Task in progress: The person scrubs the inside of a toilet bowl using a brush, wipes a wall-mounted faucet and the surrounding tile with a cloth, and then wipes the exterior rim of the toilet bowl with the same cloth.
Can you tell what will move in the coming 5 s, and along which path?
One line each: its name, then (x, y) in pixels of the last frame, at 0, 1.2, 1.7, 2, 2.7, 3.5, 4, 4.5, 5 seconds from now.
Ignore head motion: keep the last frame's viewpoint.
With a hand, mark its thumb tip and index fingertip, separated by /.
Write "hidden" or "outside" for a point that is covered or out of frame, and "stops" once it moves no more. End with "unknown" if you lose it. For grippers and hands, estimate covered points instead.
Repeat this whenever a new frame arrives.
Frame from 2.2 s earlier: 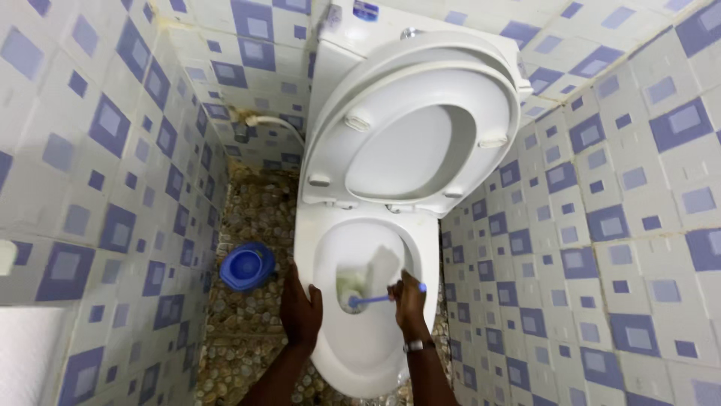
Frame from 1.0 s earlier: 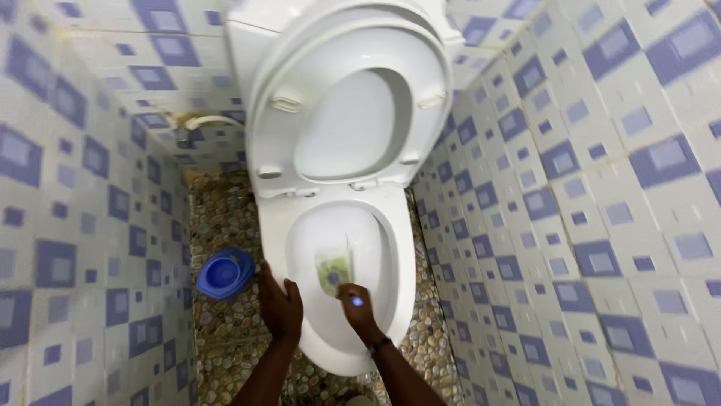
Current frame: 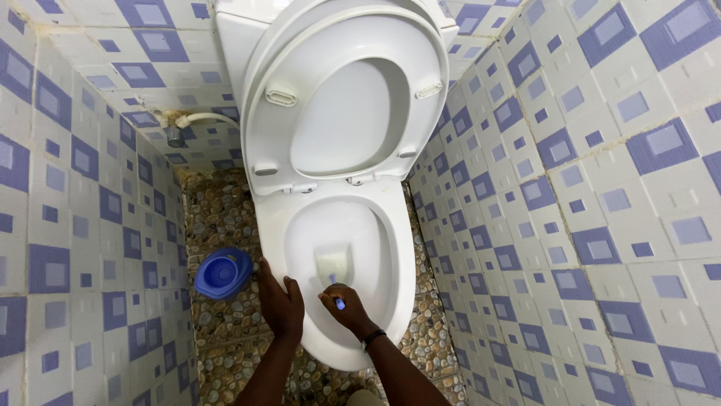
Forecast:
blue toilet brush with white bristles: (336, 289) (351, 278) (355, 290) (357, 325) (336, 280) (353, 320) (350, 324) (333, 280) (349, 313)
right hand: (320, 296)/(327, 303) (385, 277)/(375, 292) (381, 289)/(367, 302) (361, 352)/(367, 367) (330, 288)/(333, 289) (391, 299)/(377, 314) (403, 334)/(390, 353) (330, 281)/(329, 285) (385, 310)/(374, 330)

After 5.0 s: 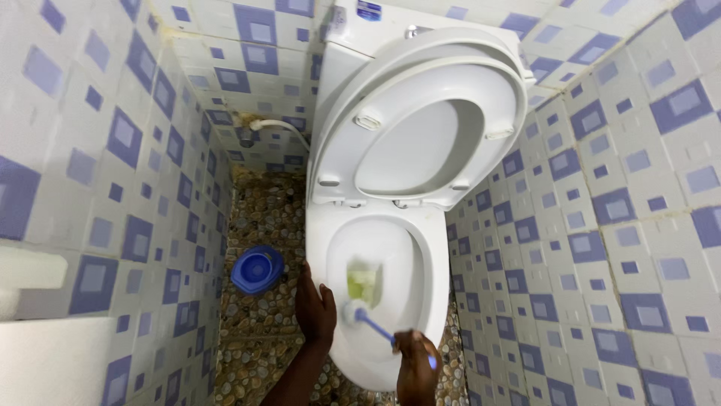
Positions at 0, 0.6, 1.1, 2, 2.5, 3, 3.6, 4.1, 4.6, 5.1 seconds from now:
blue toilet brush with white bristles: (383, 333) (367, 296) (372, 303) (373, 306) (413, 262) (402, 291) (386, 308) (402, 296) (406, 245) (394, 249)
left hand: (322, 285)/(303, 263) (321, 287)/(302, 264) (320, 283)/(299, 264) (321, 284)/(303, 263) (321, 287)/(304, 265) (306, 312)/(295, 300) (298, 345)/(289, 327) (296, 350)/(286, 335) (299, 330)/(287, 308) (360, 149)/(363, 91)
right hand: (419, 336)/(406, 354) (425, 316)/(411, 335) (403, 327)/(388, 320) (381, 321)/(386, 318) (439, 322)/(438, 310) (419, 345)/(420, 330) (405, 344)/(404, 335) (425, 335)/(427, 320) (451, 289)/(453, 273) (438, 294)/(439, 275)

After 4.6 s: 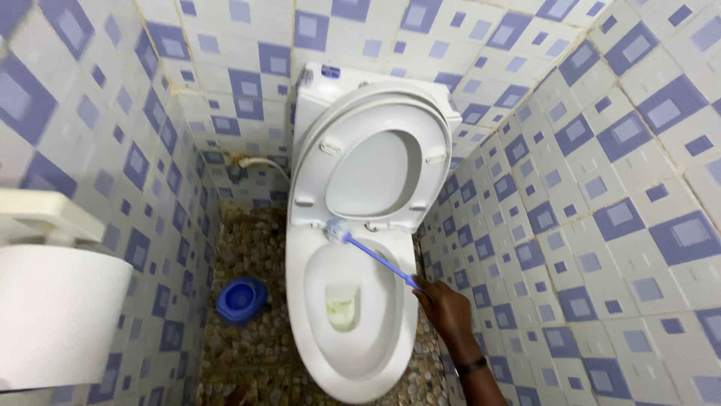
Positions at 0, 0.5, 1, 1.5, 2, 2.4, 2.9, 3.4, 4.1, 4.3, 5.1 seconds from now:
blue toilet brush with white bristles: (375, 255) (364, 258) (389, 294) (358, 323) (363, 285) (382, 269) (361, 322) (370, 298) (353, 251) (358, 257) (404, 268)
left hand: (281, 343)/(270, 325) (330, 170)/(329, 125) (320, 170)/(330, 111) (317, 177)/(332, 115) (308, 202)/(320, 143) (319, 180)/(331, 116) (316, 170)/(333, 108) (310, 154)/(335, 109) (316, 159)/(332, 109) (311, 161)/(330, 111) (312, 168)/(329, 111)
right hand: (414, 292)/(416, 278) (404, 296)/(404, 280) (415, 328)/(414, 320) (378, 340)/(375, 340) (398, 326)/(397, 311) (411, 310)/(413, 297) (380, 338)/(375, 333) (396, 338)/(398, 321) (390, 294)/(390, 281) (395, 294)/(394, 282) (431, 314)/(434, 300)

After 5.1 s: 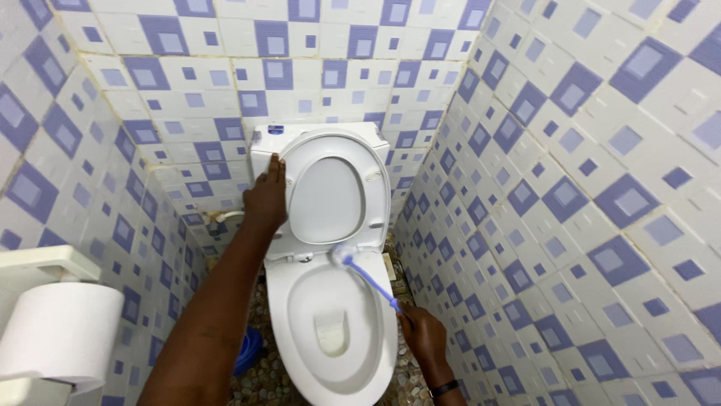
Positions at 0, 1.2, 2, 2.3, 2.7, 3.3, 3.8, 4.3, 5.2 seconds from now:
blue toilet brush with white bristles: (371, 281) (337, 344) (390, 296) (387, 295) (348, 312) (331, 302) (317, 314) (322, 357) (332, 313)
right hand: (402, 316)/(403, 304) (352, 356)/(350, 348) (408, 335)/(409, 321) (404, 336)/(404, 323) (371, 346)/(368, 342) (328, 328)/(331, 329) (314, 354)/(318, 348) (338, 364)/(342, 358) (348, 358)/(352, 338)

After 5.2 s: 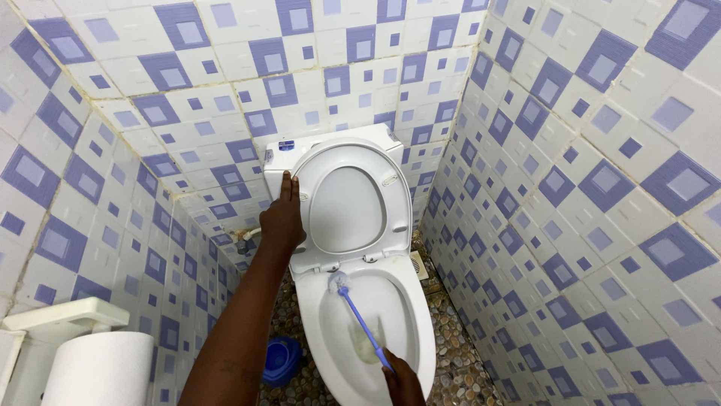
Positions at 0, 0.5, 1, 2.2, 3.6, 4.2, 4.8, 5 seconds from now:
blue toilet brush with white bristles: (360, 320) (368, 315) (382, 311) (385, 310) (428, 336) (407, 341) (392, 343) (414, 307)
left hand: (289, 232)/(291, 177) (288, 232)/(291, 177) (288, 232)/(289, 176) (324, 386)/(318, 343) (334, 397)/(316, 346) stops
right hand: (382, 365)/(384, 345) (388, 356)/(385, 346) (389, 339)/(386, 334) (397, 350)/(398, 332) (475, 364)/(467, 341) (435, 358)/(435, 349) (419, 348)/(420, 350) (446, 320)/(447, 321)

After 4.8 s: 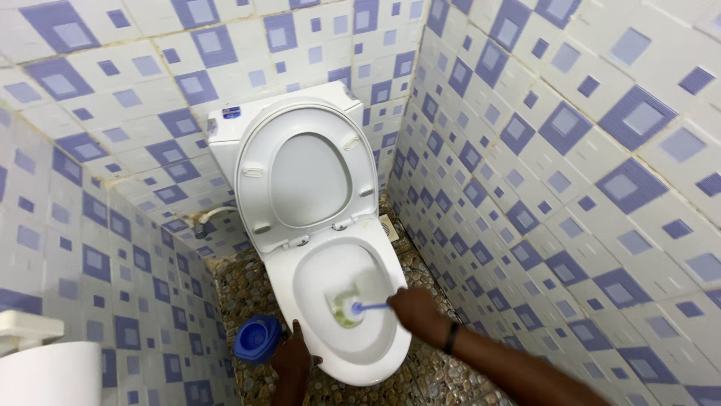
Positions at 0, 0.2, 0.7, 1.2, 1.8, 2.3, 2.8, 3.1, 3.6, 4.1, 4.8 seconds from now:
blue toilet brush with white bristles: (371, 307) (389, 270) (371, 353) (327, 306) (322, 300) (348, 281) (355, 321) (354, 319) (360, 270) (364, 294) (373, 311)
left hand: (322, 361)/(291, 320) (322, 363)/(293, 321) (322, 362)/(292, 319) (323, 363)/(296, 321) (323, 363)/(296, 322) (323, 362)/(295, 322) (322, 361)/(295, 321) (322, 360)/(295, 319) (325, 355)/(297, 323) (258, 320)/(288, 305) (322, 336)/(303, 319)
right hand: (397, 308)/(398, 309) (420, 278)/(422, 279) (410, 367)/(409, 365) (352, 327)/(352, 326) (343, 336)/(343, 331) (365, 309)/(360, 304) (371, 336)/(369, 333) (372, 331)/(370, 330) (388, 299)/(386, 286) (402, 323)/(399, 315) (395, 338)/(393, 325)

